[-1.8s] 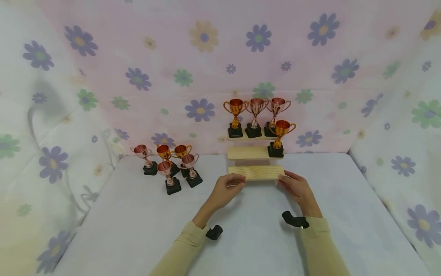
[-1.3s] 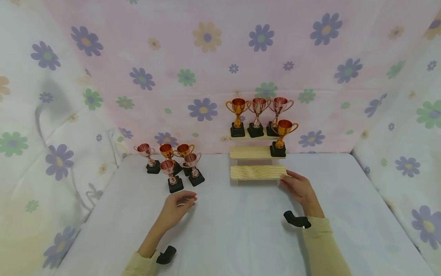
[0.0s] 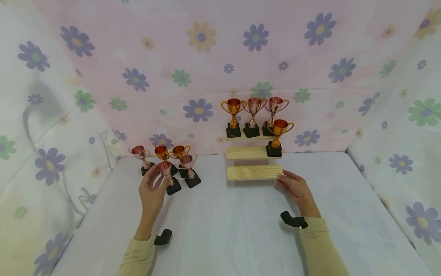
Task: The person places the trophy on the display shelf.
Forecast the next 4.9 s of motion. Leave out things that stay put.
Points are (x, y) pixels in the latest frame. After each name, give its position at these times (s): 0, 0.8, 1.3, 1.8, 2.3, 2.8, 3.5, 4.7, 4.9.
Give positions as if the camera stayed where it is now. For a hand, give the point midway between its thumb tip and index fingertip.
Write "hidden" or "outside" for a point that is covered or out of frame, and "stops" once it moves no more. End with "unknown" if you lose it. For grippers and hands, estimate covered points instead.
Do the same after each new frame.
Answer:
rose-gold trophy with black base: (168, 177) (169, 178) (163, 181) (163, 180) (198, 166) (235, 147) (250, 141) (256, 137) (256, 137)
left hand: (158, 171) (161, 171) (154, 174) (152, 174) (188, 160) (229, 138) (245, 130) (241, 134) (234, 150)

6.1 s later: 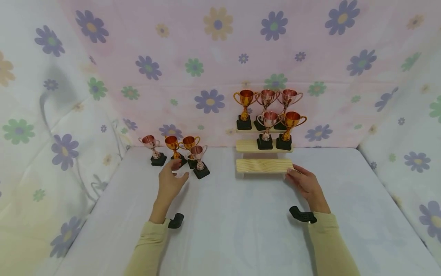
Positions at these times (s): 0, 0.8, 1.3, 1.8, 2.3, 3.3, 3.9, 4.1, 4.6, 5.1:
rose-gold trophy with black base: (199, 163) (200, 162) (201, 162) (206, 164) (233, 157) (249, 135) (248, 131) stops
left hand: (181, 167) (192, 154) (193, 153) (199, 154) (228, 149) (244, 124) (245, 120) (243, 119) (239, 123) (217, 168)

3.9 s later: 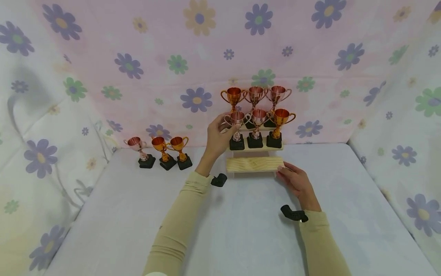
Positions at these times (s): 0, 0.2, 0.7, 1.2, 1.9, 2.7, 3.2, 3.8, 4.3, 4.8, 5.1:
rose-gold trophy with black base: (141, 153) (141, 153) (141, 153) (141, 153) (141, 153) (141, 154) (140, 160) (155, 164) (201, 162) (234, 152) (247, 151)
left hand: (233, 119) (232, 118) (227, 122) (206, 168) (135, 161) (133, 143) (134, 151) (147, 156) (196, 156) (232, 143) (245, 143)

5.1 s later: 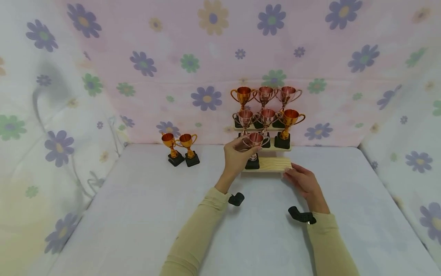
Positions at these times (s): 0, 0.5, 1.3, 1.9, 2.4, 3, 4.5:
rose-gold trophy with black base: (254, 150) (277, 152) (284, 152) stops
left hand: (253, 142) (277, 144) (284, 143) (283, 142) (266, 152) (191, 184) (165, 138)

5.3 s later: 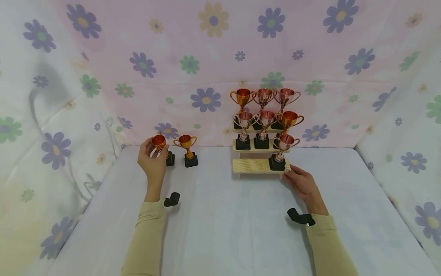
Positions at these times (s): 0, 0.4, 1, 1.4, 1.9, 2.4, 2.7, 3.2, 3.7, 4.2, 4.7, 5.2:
gold trophy with black base: (164, 150) (165, 146) (217, 155) (239, 156) (256, 153) (260, 152) stops
gold trophy with black base: (188, 151) (188, 151) (188, 151) (188, 151) (188, 151) (188, 151) (188, 151) (188, 151) (188, 151) (188, 151) (189, 151) (202, 154)
left hand: (157, 141) (157, 136) (212, 145) (235, 146) (254, 142) (257, 141) (257, 142) (241, 151) (202, 168) (176, 152) (183, 141) (195, 142)

